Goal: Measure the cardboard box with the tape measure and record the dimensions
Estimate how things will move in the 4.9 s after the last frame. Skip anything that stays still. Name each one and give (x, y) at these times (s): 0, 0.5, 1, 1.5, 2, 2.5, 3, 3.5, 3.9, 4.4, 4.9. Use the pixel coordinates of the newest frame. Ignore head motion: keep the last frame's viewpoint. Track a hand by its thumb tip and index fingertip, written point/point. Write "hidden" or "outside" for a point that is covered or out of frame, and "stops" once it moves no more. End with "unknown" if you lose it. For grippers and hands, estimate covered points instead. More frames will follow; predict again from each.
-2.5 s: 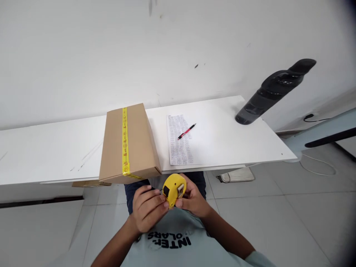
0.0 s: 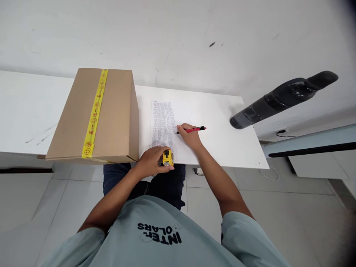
cardboard box with yellow tape: (97, 116) (97, 116) (97, 116) (97, 116) (97, 116) (97, 116) (97, 116) (97, 116) (97, 116) (97, 116) (62, 129)
yellow tape measure: (167, 158) (168, 158) (167, 158) (167, 157) (165, 201) (109, 220) (106, 200) (149, 150) (142, 150) (144, 183) (172, 170)
red and black pen: (191, 130) (191, 130) (192, 130) (193, 129) (184, 139) (144, 130) stops
left hand: (172, 168)/(171, 150) (173, 169)/(171, 150) (172, 168)/(171, 150) (173, 168)/(171, 150) (165, 226)/(167, 178) (124, 242)/(85, 232) (48, 208)/(32, 218) (51, 165)/(44, 160) (65, 168)/(52, 156) (91, 196)/(86, 212) (126, 159)/(113, 142)
right hand: (177, 125)/(183, 133) (177, 125)/(182, 134) (178, 124)/(184, 133) (179, 125)/(185, 133) (179, 126)/(178, 125) (149, 202)/(133, 175) (103, 214)/(113, 188) (147, 154)/(166, 128) (137, 158)/(157, 129) (135, 194)/(150, 166) (165, 174)/(173, 165)

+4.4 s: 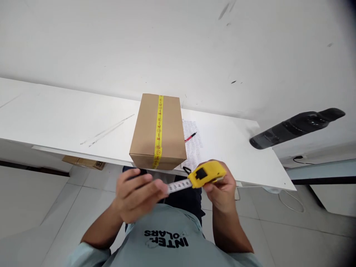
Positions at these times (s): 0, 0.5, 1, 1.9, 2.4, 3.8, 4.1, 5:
cardboard box with yellow tape: (159, 131) (151, 129) (132, 134) (153, 132) (153, 132) (153, 132) (153, 132) (145, 143)
yellow tape measure: (207, 174) (217, 173) (221, 162) (193, 177) (215, 145) (213, 148) (188, 177) (188, 193)
left hand: (157, 184)/(163, 193) (181, 158)/(179, 142) (98, 159)/(94, 147) (147, 177)/(151, 182) (93, 142)/(92, 138) (105, 142)/(101, 143) (171, 189)/(171, 192) (93, 156)/(91, 151)
right hand: (201, 183)/(205, 164) (213, 175)/(214, 170) (217, 165)/(219, 161) (190, 189)/(197, 167) (208, 152)/(222, 135) (206, 156)/(221, 138) (187, 186)/(190, 163) (192, 199)/(184, 165)

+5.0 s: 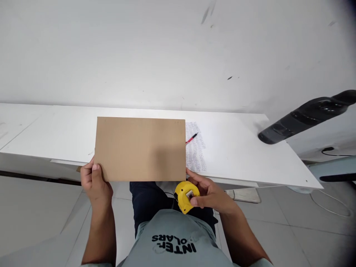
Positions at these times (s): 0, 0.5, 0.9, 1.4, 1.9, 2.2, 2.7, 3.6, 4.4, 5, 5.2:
cardboard box with yellow tape: (140, 149) (146, 150) (149, 143) (152, 136) stops
yellow tape measure: (187, 197) (186, 200) (191, 176) (180, 182) (207, 162) (201, 150) (198, 151) (201, 184) (201, 171) (202, 167) (202, 166)
red and black pen: (191, 139) (191, 139) (191, 139) (191, 139) (191, 139) (191, 139) (191, 139) (191, 139) (215, 134) (231, 136) (229, 139)
left hand: (96, 165)/(95, 161) (100, 144)/(107, 146) unknown
right hand: (191, 203)/(182, 168) (191, 207)/(178, 171) (193, 180)/(188, 162) (179, 193)/(181, 170) (204, 173)/(211, 153) (199, 156)/(204, 138) (196, 159)/(202, 140) (201, 185)/(204, 178) (206, 133)/(203, 136) (215, 132)/(211, 143) (210, 136)/(215, 145)

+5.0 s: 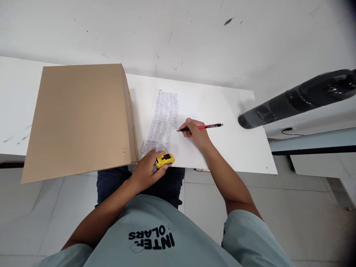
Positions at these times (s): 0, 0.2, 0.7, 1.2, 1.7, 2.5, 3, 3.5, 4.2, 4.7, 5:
yellow tape measure: (164, 160) (165, 160) (166, 161) (166, 161) (166, 161) (166, 160) (166, 160) (163, 162) (136, 224) (100, 221) (150, 164)
red and black pen: (200, 128) (198, 130) (193, 132) (194, 133) (194, 133) (195, 132) (198, 132) (185, 139) (122, 177) stops
left hand: (165, 166)/(165, 153) (165, 165)/(164, 153) (167, 167)/(167, 153) (168, 167)/(167, 153) (168, 167)/(167, 153) (168, 167)/(167, 153) (169, 166)/(167, 152) (165, 168)/(166, 155) (119, 223)/(127, 219) (49, 250)/(65, 240) outside
right hand: (185, 117)/(180, 130) (178, 122)/(184, 134) (176, 126)/(179, 135) (176, 126)/(179, 134) (177, 125)/(184, 135) stops

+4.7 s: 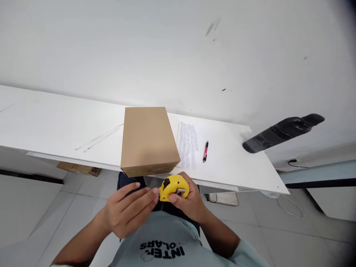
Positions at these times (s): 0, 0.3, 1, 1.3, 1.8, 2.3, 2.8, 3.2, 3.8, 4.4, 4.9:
cardboard box with yellow tape: (149, 142) (149, 142) (149, 142) (149, 142) (148, 140) (141, 141) (155, 145) stops
yellow tape measure: (174, 188) (205, 152) (192, 151) (194, 155) (207, 183) (217, 177) (176, 196) (203, 165) (208, 159) (208, 160) (212, 166)
left hand: (145, 201)/(153, 197) (105, 160)/(101, 158) (124, 169)/(123, 156) (119, 170)/(125, 164) (181, 183)/(178, 163) (131, 175)/(137, 163) (155, 208)/(160, 199) (78, 161)/(78, 151) (112, 159)/(114, 146) (114, 158)/(114, 147) (110, 167)/(113, 161)
right hand: (167, 197)/(173, 186) (194, 161)/(200, 150) (184, 158)/(189, 151) (187, 166)/(192, 157) (208, 184)/(199, 182) (222, 174)/(211, 176) (174, 219)/(173, 185) (196, 170)/(205, 151) (200, 165)/(209, 147) (200, 165)/(207, 147) (205, 173)/(211, 158)

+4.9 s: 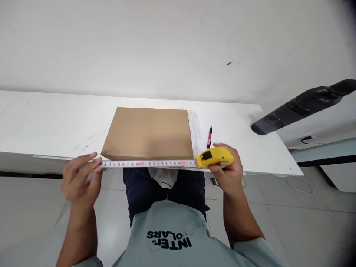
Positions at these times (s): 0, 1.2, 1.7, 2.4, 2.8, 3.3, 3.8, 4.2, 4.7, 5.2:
cardboard box with yellow tape: (150, 137) (145, 156) (168, 144) (168, 144) (168, 144) (164, 135) (148, 122) stops
yellow tape measure: (215, 157) (208, 206) (204, 210) (236, 151) (221, 141) (213, 142) (201, 182) (199, 183) (190, 164) (190, 163)
red and black pen: (209, 137) (209, 137) (209, 137) (209, 137) (209, 137) (209, 137) (209, 137) (209, 137) (202, 134) (218, 131)
left hand: (104, 166)/(104, 160) (81, 133)/(92, 125) (95, 148)/(108, 127) (100, 166)/(96, 168) (145, 178)/(151, 171) (140, 167)/(140, 154) (156, 195)/(161, 199) (208, 206)/(203, 171) (196, 170)/(195, 158) (196, 169)/(195, 155)
right hand: (206, 164)/(213, 147) (216, 225)/(186, 182) (204, 239)/(192, 189) (228, 158)/(236, 136) (217, 147)/(222, 125) (206, 147)/(211, 129) (207, 191)/(199, 178) (211, 187)/(192, 180) (214, 133)/(207, 130) (207, 125)/(204, 129)

